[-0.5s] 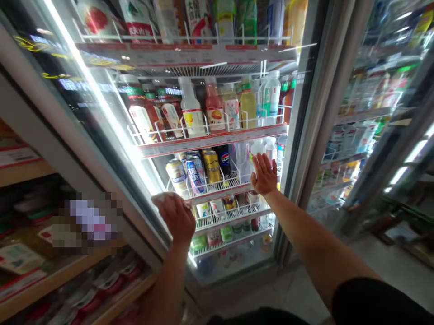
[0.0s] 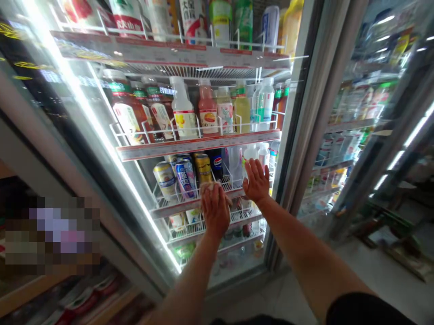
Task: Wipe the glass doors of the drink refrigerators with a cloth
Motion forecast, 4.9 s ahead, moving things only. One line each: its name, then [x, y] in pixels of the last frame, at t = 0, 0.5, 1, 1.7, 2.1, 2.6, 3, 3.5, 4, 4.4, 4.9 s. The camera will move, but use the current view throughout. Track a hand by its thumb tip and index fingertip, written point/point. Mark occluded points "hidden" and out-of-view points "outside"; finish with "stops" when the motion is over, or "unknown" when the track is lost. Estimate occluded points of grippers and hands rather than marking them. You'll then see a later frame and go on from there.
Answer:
beige wiping cloth: [212, 191] [203, 184] [136, 223] [232, 198] [184, 212] [139, 179] [230, 161] [168, 126] [153, 211] [151, 155] [232, 125]
left hand: [223, 201]/[221, 188] [211, 198]/[214, 182] [158, 223]/[144, 211] [240, 210]/[248, 197] [189, 225]/[195, 212] [164, 191]/[156, 174] [233, 178]/[242, 162] [187, 152]/[188, 130] [170, 219]/[166, 203] [174, 170]/[168, 150] [234, 147]/[248, 128]

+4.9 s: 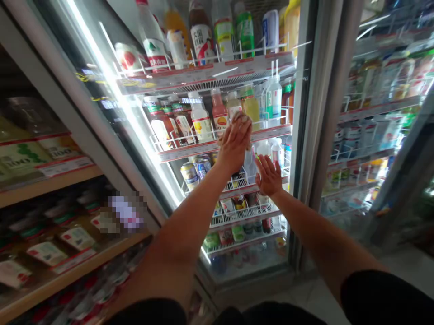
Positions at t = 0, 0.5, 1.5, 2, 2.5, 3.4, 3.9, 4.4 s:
beige wiping cloth: [239, 125] [241, 144] [205, 147] [238, 80] [259, 72] [273, 104] [217, 146] [270, 136]
left hand: [242, 144]/[253, 126] [238, 161]/[249, 142] [196, 164]/[192, 147] stops
right hand: [257, 174]/[253, 160] [241, 157]/[241, 139] [210, 161]/[194, 147] [238, 91]/[227, 74] [246, 82]/[255, 53] [268, 117]/[263, 99] [220, 159]/[205, 145] [264, 147]/[261, 132]

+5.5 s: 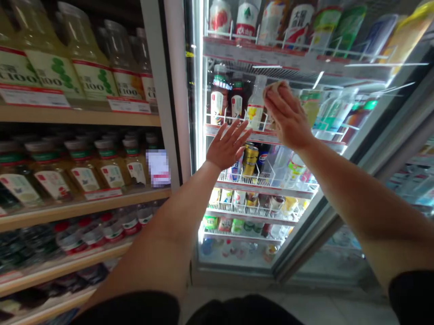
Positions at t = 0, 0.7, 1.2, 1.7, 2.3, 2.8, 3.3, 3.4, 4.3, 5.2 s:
beige wiping cloth: [277, 97] [387, 99] [272, 126] [373, 98] [272, 134] [319, 121] [314, 144] [292, 157] [265, 162] [314, 149]
right hand: [271, 116]/[262, 98] [367, 106]/[386, 82] [268, 144]/[256, 130] [356, 112]/[365, 89] [269, 149]/[262, 132] [312, 138]/[307, 118] [303, 159]/[308, 143] [289, 171]/[288, 160] [267, 175]/[262, 165] [302, 161]/[310, 147]

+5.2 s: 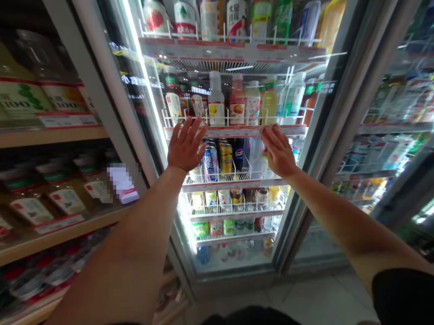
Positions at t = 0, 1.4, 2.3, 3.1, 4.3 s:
beige wiping cloth: [271, 135] [249, 163] [250, 142] [251, 87] [240, 142]
right hand: [266, 149]/[265, 133] [256, 172]/[243, 165] [254, 155]/[245, 142] [248, 104]/[238, 78] [248, 152]/[231, 144]

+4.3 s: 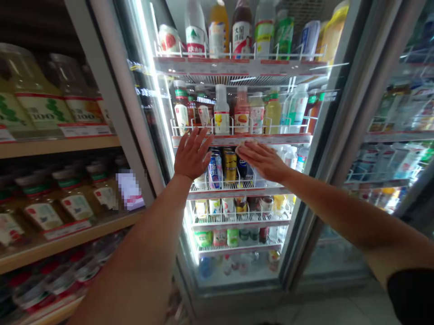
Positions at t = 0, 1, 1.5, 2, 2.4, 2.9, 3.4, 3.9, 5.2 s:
beige wiping cloth: [245, 150] [295, 149] [274, 158] [257, 175] [266, 151] [277, 129] [277, 144] [267, 138] [276, 126]
right hand: [252, 160]/[236, 152] [288, 163]/[289, 146] [271, 173]/[264, 159] [261, 184]/[249, 175] [269, 162]/[260, 148] [276, 140]/[266, 122] [284, 149]/[276, 123] [274, 141]/[270, 116] [274, 140]/[269, 119]

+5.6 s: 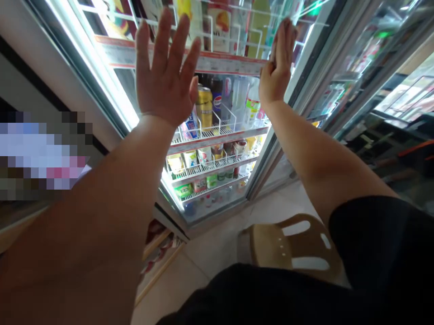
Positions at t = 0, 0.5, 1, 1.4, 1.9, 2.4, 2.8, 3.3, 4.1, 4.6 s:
beige wiping cloth: [281, 43] [279, 44] [280, 42] [253, 51] [266, 55] [266, 57] [267, 68] [243, 2] [240, 56] [249, 106]
left hand: [197, 88]/[201, 36] [194, 87]/[200, 38] [196, 88]/[200, 40] [195, 89]/[199, 40] [193, 84]/[200, 38] [194, 82]/[203, 38] [198, 83]/[204, 38] [198, 86]/[202, 36] [195, 87]/[187, 27] [193, 79]/[141, 24]
right hand: [270, 70]/[279, 25] [267, 68]/[272, 25] [272, 68]/[271, 23] [245, 81]/[236, 43] [260, 79]/[249, 46] [259, 79]/[248, 49] [258, 95]/[254, 62] [239, 28]/outside [236, 81]/[220, 46] [247, 120]/[245, 104]

